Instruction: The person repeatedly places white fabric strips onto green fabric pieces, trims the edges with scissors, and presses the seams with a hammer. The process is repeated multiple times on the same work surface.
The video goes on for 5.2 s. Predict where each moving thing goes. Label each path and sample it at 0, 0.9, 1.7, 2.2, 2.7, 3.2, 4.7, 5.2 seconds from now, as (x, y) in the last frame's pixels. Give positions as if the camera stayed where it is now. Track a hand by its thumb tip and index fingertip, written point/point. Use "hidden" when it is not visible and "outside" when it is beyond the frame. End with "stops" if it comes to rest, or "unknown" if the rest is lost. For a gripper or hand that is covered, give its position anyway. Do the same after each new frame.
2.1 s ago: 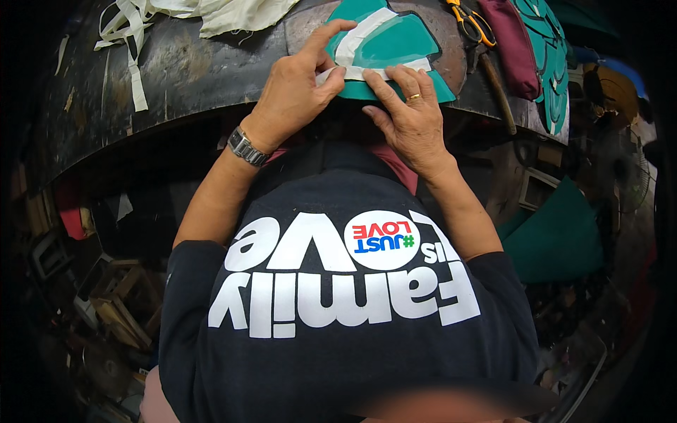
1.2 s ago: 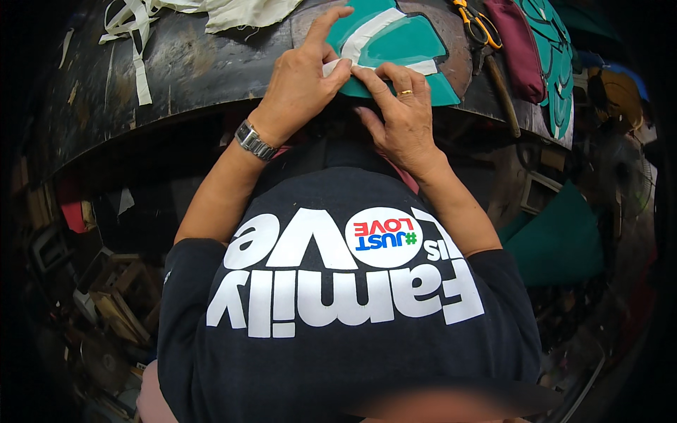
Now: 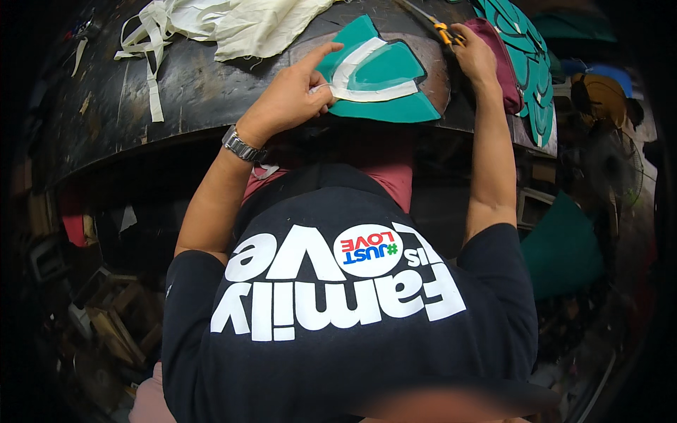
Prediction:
orange and black scissors: (441, 29) (384, 158) (383, 153) (382, 152) (432, 20) (422, 15) stops
wooden-handled hammer: (476, 101) (476, 101) (476, 101) (476, 101) (476, 101) (472, 90) (437, 105) (410, 92)
left hand: (326, 89)/(341, 47) (331, 91)/(340, 53) (331, 93)/(344, 57) (332, 93)/(345, 57) (321, 97)/(315, 81) (320, 98)/(307, 101) (331, 102)/(330, 85) (332, 102)/(322, 82)
right hand: (453, 40)/(453, 22) (414, 170)/(369, 163) (408, 163)/(370, 159) (401, 161)/(368, 156) (433, 25)/(441, 15) (480, 114)/(481, 89) (433, 130)/(441, 103) (404, 116)/(414, 82)

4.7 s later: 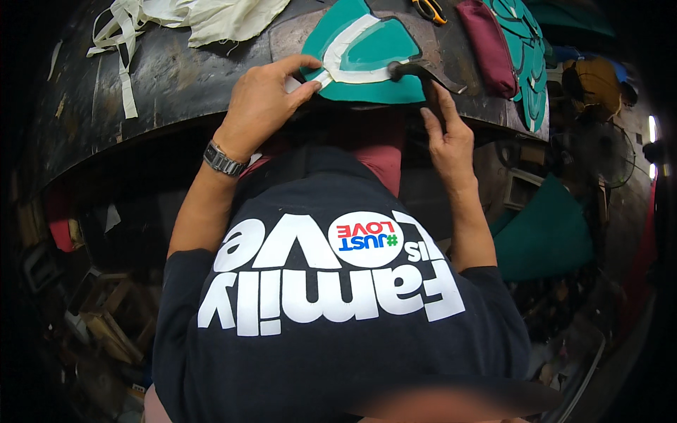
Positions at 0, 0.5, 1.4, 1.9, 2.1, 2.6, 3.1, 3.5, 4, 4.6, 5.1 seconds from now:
green fabric shoe piece: (366, 55) (360, 48) (366, 53) (368, 54) (370, 47) outside outside outside stops
wooden-handled hammer: (432, 89) (406, 75) (420, 27) (458, 63) (464, 79) stops
white fabric strip: (365, 76) (364, 75) (373, 75) (372, 77) (406, 70) hidden hidden hidden hidden hidden hidden
short white fabric strip: (293, 85) (292, 82) (294, 82) (260, 59) (272, 47) (271, 51) (292, 58) (295, 63) (290, 64) (283, 64) (284, 62)
left hand: (316, 85)/(314, 67) (317, 85)/(306, 64) (316, 86)/(311, 61) (279, 54)/(283, 38) (287, 42)/(292, 24) (280, 51)/(281, 34) (288, 60)/(292, 49) (290, 64)/(294, 56) (284, 67)/(290, 60) (275, 67)/(282, 59) (277, 63)/(283, 53)
right hand: (425, 113)/(434, 85) (395, 99)/(406, 64) (413, 45)/(420, 19) (447, 67)/(465, 52) (330, 112)/(326, 57) outside outside outside outside (487, 4)/(494, 5) (526, 108)/(537, 120)

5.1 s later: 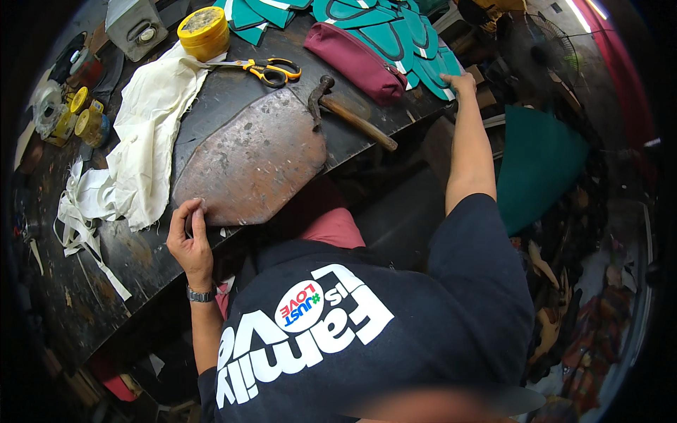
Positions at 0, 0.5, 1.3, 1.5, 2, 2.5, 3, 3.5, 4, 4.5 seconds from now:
green fabric shoe piece: (441, 72) (462, 71) (234, 187) (224, 179) (235, 188) (227, 181) (233, 181) stops
short white fabric strip: (201, 206) (200, 210) (225, 238) (226, 231) (288, 172) (254, 230) (244, 208) stops
left hand: (197, 211)/(196, 200) (198, 208)/(196, 196) (233, 230)/(206, 191) (237, 222)/(207, 184) (231, 223)/(225, 205) (239, 220)/(233, 208) (238, 227)/(234, 215) (232, 225)/(230, 212) (241, 230)/(236, 212) (247, 233)/(247, 212)
right hand: (439, 74)/(457, 76) (477, 76)/(488, 80) (244, 159)/(229, 136) (251, 228)/(234, 208) (285, 151)/(266, 154) (252, 209)/(249, 200) (258, 181)/(261, 171) (256, 193)/(261, 177) (258, 194)/(253, 178) (260, 183)/(252, 165)

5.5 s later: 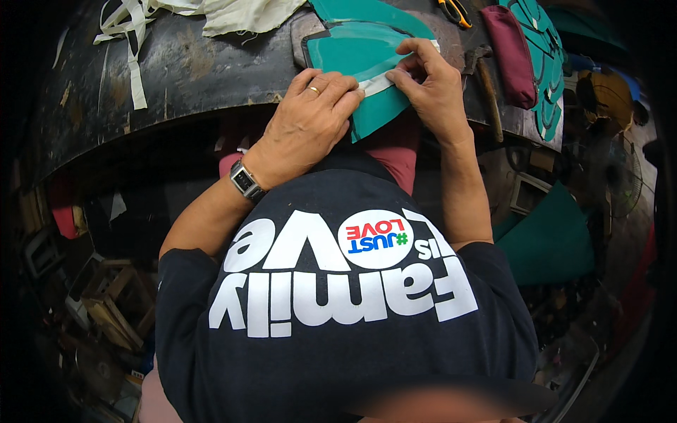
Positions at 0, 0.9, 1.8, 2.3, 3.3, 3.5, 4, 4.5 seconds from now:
green fabric shoe piece: (366, 58) (369, 58) (377, 26) stops
short white fabric strip: (379, 82) (389, 77) (360, 50) (367, 47) stops
long white fabric strip: hidden hidden (131, 82) (135, 58) (201, 96) (234, 49) (502, 99) (348, 78)
bunch of white fabric strips: (125, 19) (125, 19) (125, 19) (125, 19) (125, 19) (126, 33) (131, 24) (135, 30)
left hand: (340, 119)/(370, 89) (340, 110)/(378, 83) (320, 94)/(334, 50) (150, 46)/(131, 44) (218, 74)/(218, 59) (167, 41)/(153, 26) (164, 28)/(154, 11) (236, 37)/(239, 15)
right hand: (391, 72)/(399, 50) (417, 75)/(418, 46) (346, 92)/(377, 43) (292, 78)/(286, 46) (273, 88)/(253, 59) (326, 35)/(298, 23) (633, 210)/(632, 210) (367, 104)/(362, 138)

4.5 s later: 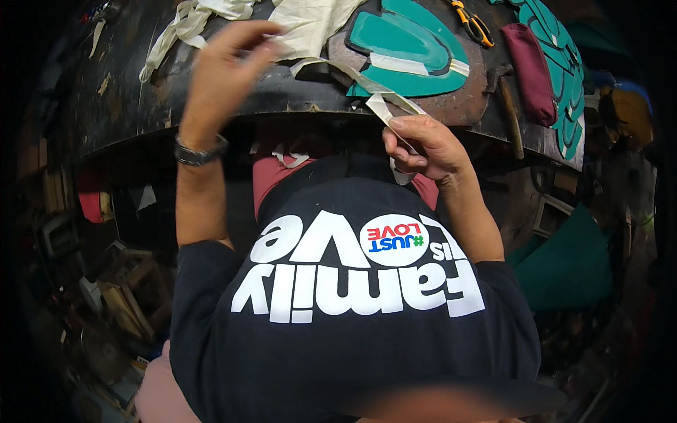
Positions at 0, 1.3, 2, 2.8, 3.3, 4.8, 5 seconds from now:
green fabric shoe piece: (407, 51) (409, 47) (387, 57) (384, 57) (385, 59) stops
long white fabric strip: (379, 93) (539, 141) (425, 94) (413, 87) (412, 87) (418, 84) (425, 84)
left hand: (278, 49)/(280, 29) (426, 95)/(423, 75) (386, 109)/(391, 89) (387, 112)/(395, 87) (385, 113)/(403, 86) (406, 132)/(422, 81) (408, 132)/(424, 77)
right hand: (395, 118)/(390, 149) (647, 251)/(648, 256) (427, 88)/(425, 85) (413, 81)/(411, 79) (423, 88)/(431, 86) (426, 80)/(442, 83) (424, 76)/(441, 81)

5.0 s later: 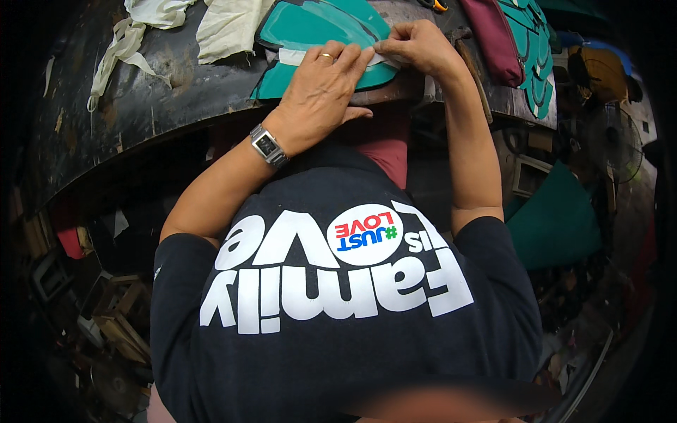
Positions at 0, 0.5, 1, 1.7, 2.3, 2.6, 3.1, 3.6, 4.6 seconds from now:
green fabric shoe piece: (324, 42) (347, 44) (379, 39) (371, 31) (369, 37) (360, 33) (351, 34) (352, 37) (356, 39)
orange and black scissors: (432, 3) (432, 3) (432, 3) (432, 3) (432, 3) (432, 3) outside outside (381, 110)
long white fabric strip: (374, 58) (388, 78) (361, 70) (359, 70) (352, 96) (311, 70) (315, 52) (315, 54) (316, 61)
left hand: (364, 111)/(373, 51) (359, 124)/(380, 75) (337, 33)/(357, 9) (345, 75)/(356, 35) (325, 100)/(343, 70) (284, 55)/(319, 47) (305, 91)/(289, 75) (313, 101)/(297, 91) (312, 107)/(309, 99)
right hand: (374, 50)/(393, 53) (405, 78)/(413, 69) (378, 96)/(381, 87) (375, 99)/(358, 94) (364, 145)/(341, 72) (341, 148)/(318, 100) outside (441, 17)/outside (414, 116)/(377, 111)

